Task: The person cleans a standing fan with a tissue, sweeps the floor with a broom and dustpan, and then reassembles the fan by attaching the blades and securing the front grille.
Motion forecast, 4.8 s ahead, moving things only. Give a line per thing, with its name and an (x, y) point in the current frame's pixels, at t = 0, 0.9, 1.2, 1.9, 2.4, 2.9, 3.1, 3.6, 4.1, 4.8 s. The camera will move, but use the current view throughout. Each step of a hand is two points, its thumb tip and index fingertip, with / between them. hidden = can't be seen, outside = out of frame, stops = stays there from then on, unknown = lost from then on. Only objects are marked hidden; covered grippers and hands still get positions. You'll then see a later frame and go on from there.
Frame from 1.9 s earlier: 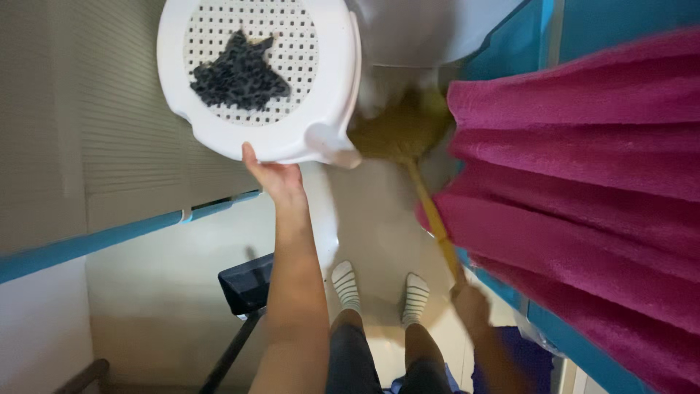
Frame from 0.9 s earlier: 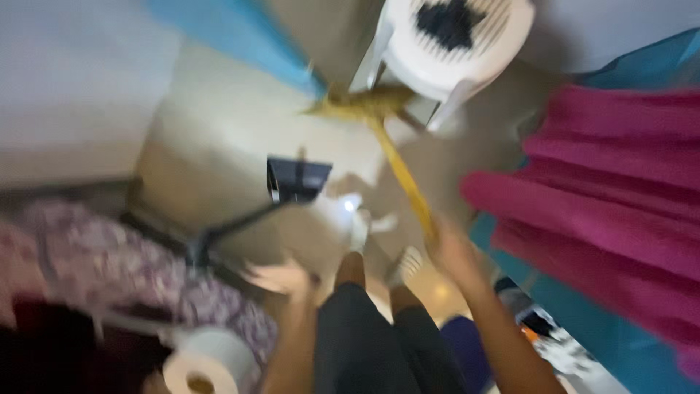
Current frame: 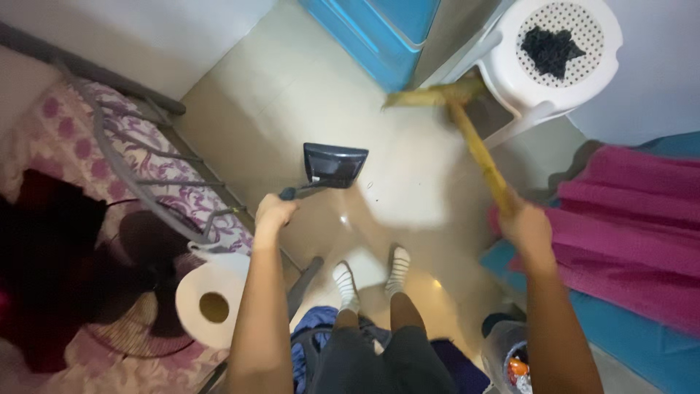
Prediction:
yellow straw broom: (457, 112) (346, 168) (294, 194) (449, 242) (532, 222) (454, 236) (438, 263) (404, 255) (403, 251) (397, 180)
black long-handled dustpan: (330, 171) (242, 123) (241, 107) (372, 154) (400, 151) (406, 159) (413, 179) (403, 183) (400, 171) (392, 156)
left hand: (298, 203)/(288, 214) (231, 193)/(230, 202) (228, 195)/(225, 197) (333, 197)/(319, 195) (388, 167)/(387, 152) (396, 128)/(402, 122) (395, 149)/(401, 143) (398, 162)/(403, 155) (390, 126)/(397, 119) (376, 94)/(383, 90)
right hand: (500, 210)/(507, 189) (438, 262)/(429, 238) (371, 230)/(371, 231) (513, 373)/(526, 347) (505, 330)/(514, 317) (385, 279)/(384, 283) (346, 313)/(355, 317) (340, 250)/(343, 256) (280, 285)/(296, 293) (290, 239)/(302, 239)

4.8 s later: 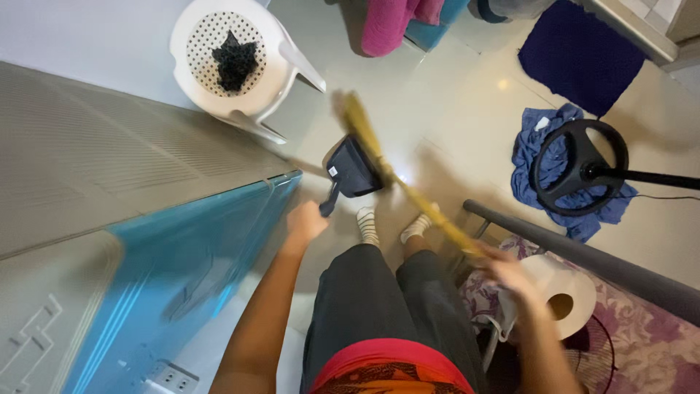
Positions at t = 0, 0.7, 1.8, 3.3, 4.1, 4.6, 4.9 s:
yellow straw broom: (389, 173) (402, 147) (378, 194) (378, 193) (408, 172) (562, 135) (568, 101)
black long-handled dustpan: (351, 171) (329, 179) (321, 223) (302, 262) (335, 239) (524, 105) outside
left hand: (325, 219)/(318, 213) (312, 227)/(305, 224) (330, 257)/(323, 262) (298, 304)/(291, 300) (321, 261)/(311, 260) (419, 161)/(412, 166) (470, 71)/(469, 71)
right hand: (478, 260)/(472, 246) (416, 194)/(417, 192) (433, 195)/(437, 196) (413, 222)/(411, 222) (467, 220)/(466, 226) (546, 161)/(549, 164) (560, 145)/(557, 151)

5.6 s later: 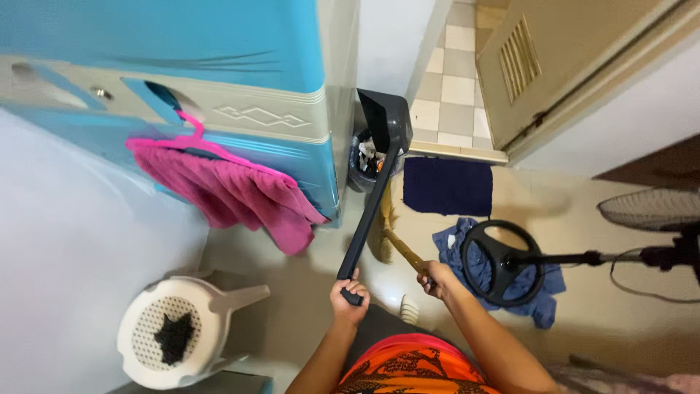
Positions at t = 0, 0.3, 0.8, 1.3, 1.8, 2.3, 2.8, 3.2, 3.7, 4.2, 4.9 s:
yellow straw broom: (388, 232) (394, 232) (405, 233) (446, 231) (400, 221) (374, 222) (368, 219) (374, 206) (374, 206) (374, 206) hidden
black long-handled dustpan: (390, 137) (403, 132) (393, 126) (401, 196) (368, 199) (364, 178) (348, 167) (358, 177) (358, 177) hidden hidden
black standing fan: (651, 256) (651, 256) (651, 256) (651, 256) (651, 256) (651, 256) (651, 256) (651, 256) (651, 256) (651, 256) (687, 258)
left hand: (346, 280)/(355, 269) (354, 277)/(362, 267) (325, 275)/(330, 267) (309, 276)/(306, 267) (365, 224)/(363, 221) (358, 179)/(353, 174) (367, 184)/(362, 171) (382, 203)/(388, 190) (509, 199)/(517, 192) outside outside
right hand: (419, 263)/(419, 267) (430, 258)/(429, 261) (441, 256)/(443, 261) (473, 251)/(471, 256) (416, 213)/(413, 218) (367, 162)/(364, 177) (374, 166)/(369, 175) (424, 191)/(415, 190) (586, 273)/(591, 272) (629, 268)/(663, 290) outside/(688, 287)

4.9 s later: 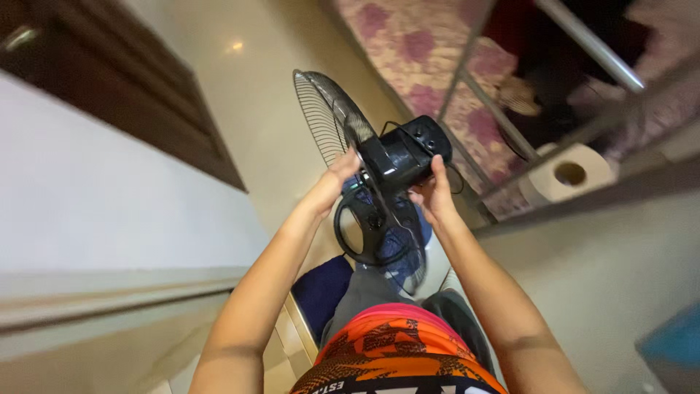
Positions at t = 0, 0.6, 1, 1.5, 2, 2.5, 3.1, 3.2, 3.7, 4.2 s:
black standing fan: (383, 170) (519, 270) (598, 323) outside outside outside outside outside outside outside
left hand: (358, 157)/(361, 148) (484, 312)/(508, 255) (587, 387)/(618, 325) outside outside outside outside outside outside outside
right hand: (439, 156)/(410, 160) (657, 299)/(590, 251) outside outside outside outside outside outside outside outside

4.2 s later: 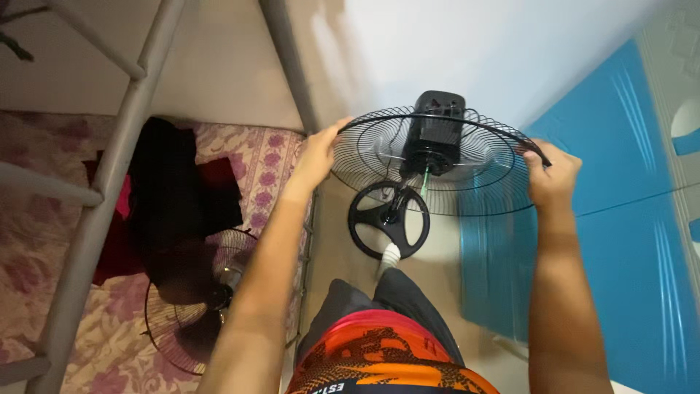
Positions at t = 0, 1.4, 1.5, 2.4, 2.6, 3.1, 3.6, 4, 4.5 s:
dark three-blade fan propeller: (217, 295) (217, 295) (217, 295) (217, 295) (223, 295) (180, 286) (256, 292) (337, 299) (381, 300)
left hand: (330, 141)/(348, 114) (280, 350)/(268, 346) (284, 358)/(268, 356) (261, 291)/(253, 297) (267, 284)/(256, 295) (238, 275)/(225, 282) (311, 311)/(292, 298) (318, 330)/(316, 303) (336, 310)/(329, 289)
right hand: (524, 147)/(527, 141) (301, 324)/(293, 325) (298, 334)/(289, 335) (296, 301)/(276, 297) (296, 302)/(277, 296) (277, 287)/(264, 272) (287, 279)/(279, 247) (335, 295)/(359, 265) (362, 279)/(379, 256)

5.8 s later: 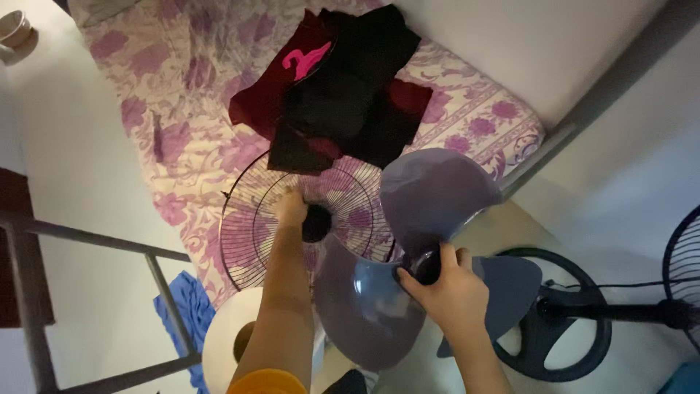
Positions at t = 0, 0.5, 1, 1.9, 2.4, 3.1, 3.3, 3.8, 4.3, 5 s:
dark three-blade fan propeller: (424, 266) (479, 314) outside hidden hidden outside outside outside outside outside
small black blade cap: (295, 194) (346, 171) outside hidden hidden outside outside outside outside outside
left hand: (303, 204)/(298, 191) (349, 187)/(350, 167) outside unknown
right hand: (400, 275)/(441, 244) (445, 317)/(509, 287) outside unknown

